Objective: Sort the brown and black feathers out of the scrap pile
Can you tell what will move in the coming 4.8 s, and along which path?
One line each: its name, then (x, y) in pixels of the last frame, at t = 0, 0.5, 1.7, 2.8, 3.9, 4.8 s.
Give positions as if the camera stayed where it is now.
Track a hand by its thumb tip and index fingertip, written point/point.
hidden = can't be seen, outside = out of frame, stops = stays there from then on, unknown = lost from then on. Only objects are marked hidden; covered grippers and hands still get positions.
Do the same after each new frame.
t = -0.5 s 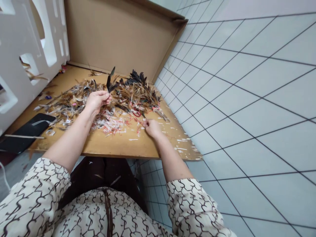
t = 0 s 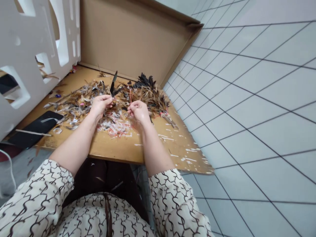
bunch of black and brown feathers: (114, 86) (123, 98) (121, 97) (123, 103) (122, 106) (124, 100)
thin red string: (131, 100) (121, 110) (118, 110) (118, 110) hidden (120, 109)
left hand: (115, 99)/(112, 100) (124, 108)/(119, 107) (118, 103)/(116, 104) (120, 108)/(119, 109) (116, 111)/(118, 113) (123, 106)/(119, 107)
right hand: (129, 106)/(131, 106) (118, 113)/(119, 112) (119, 111)/(118, 114) (119, 110)/(117, 113) (119, 110)/(116, 112) (120, 110)/(122, 112)

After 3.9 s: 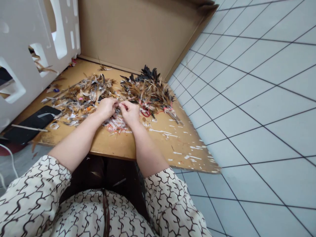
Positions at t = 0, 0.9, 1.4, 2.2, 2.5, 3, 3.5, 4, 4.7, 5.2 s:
bunch of black and brown feathers: (121, 101) (124, 94) (123, 100) (125, 94) (125, 96) (125, 93) (124, 93) (123, 92) (123, 92) (106, 80)
thin red string: hidden (120, 103) (125, 107) (135, 114) (119, 103) (121, 105) (123, 114) (122, 114) (121, 109) (105, 100)
left hand: (115, 105)/(118, 108) (122, 99)/(118, 101) (115, 106)/(117, 108) (122, 99)/(118, 100) (118, 101)/(117, 102) (122, 103)/(120, 104) (122, 104)/(120, 104) (122, 104)/(119, 104) (123, 104)/(120, 103) (107, 91)/(105, 90)
right hand: (119, 104)/(116, 106) (120, 104)/(121, 107) (119, 106)/(119, 110) (118, 103)/(121, 107) (117, 104)/(119, 108) (120, 101)/(120, 106) (123, 97)/(122, 101) (121, 100)/(122, 100) (120, 102)/(122, 102) (130, 100)/(131, 99)

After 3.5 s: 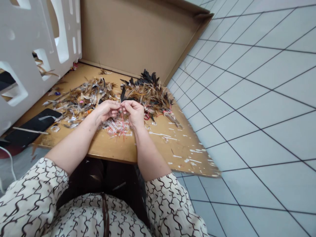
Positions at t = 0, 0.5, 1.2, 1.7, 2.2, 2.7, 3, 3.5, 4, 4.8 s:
bunch of black and brown feathers: (124, 97) (123, 96) (123, 96) (107, 84) (116, 90) (122, 95) (124, 98) (124, 99) (124, 100) (124, 105)
thin red string: (122, 117) (122, 117) (121, 112) (105, 103) (116, 105) (120, 107) (122, 109) (121, 110) (121, 109) hidden
left hand: (122, 108)/(120, 107) (122, 107)/(119, 107) (122, 108)/(120, 106) (107, 95)/(106, 93) (118, 101)/(115, 101) (123, 106)/(122, 105) (126, 110)/(122, 108) (125, 108)/(121, 111) (122, 107)/(120, 109) (120, 108)/(118, 109)
right hand: (123, 101)/(122, 105) (121, 104)/(122, 104) (120, 106)/(122, 105) (129, 103)/(131, 103) (122, 104)/(120, 100) (120, 104)/(117, 104) (120, 105)/(119, 107) (120, 106)/(121, 109) (120, 107)/(121, 109) (117, 111)/(120, 115)

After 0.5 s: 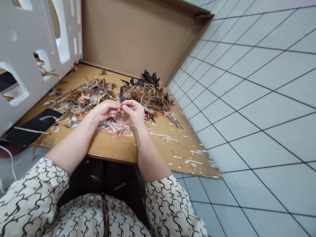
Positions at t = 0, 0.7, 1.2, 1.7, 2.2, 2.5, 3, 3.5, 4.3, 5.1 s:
bunch of black and brown feathers: (123, 96) (123, 96) (107, 84) (116, 90) (122, 95) (124, 98) (124, 100) (124, 100) (124, 105) (125, 103)
thin red string: (122, 117) (121, 112) (105, 103) (116, 105) (120, 107) (122, 110) (121, 110) (121, 110) hidden hidden
left hand: (122, 107)/(119, 108) (123, 108)/(120, 106) (108, 95)/(106, 94) (118, 102)/(115, 101) (123, 107)/(122, 105) (126, 110)/(122, 109) (125, 108)/(121, 111) (122, 107)/(121, 109) (120, 108)/(119, 109) (124, 108)/(122, 106)
right hand: (121, 104)/(122, 104) (120, 106)/(122, 105) (130, 103)/(131, 103) (122, 105)/(121, 100) (120, 104)/(118, 105) (120, 105)/(119, 108) (121, 106)/(122, 109) (121, 107)/(121, 110) (117, 111)/(121, 116) (118, 109)/(118, 113)

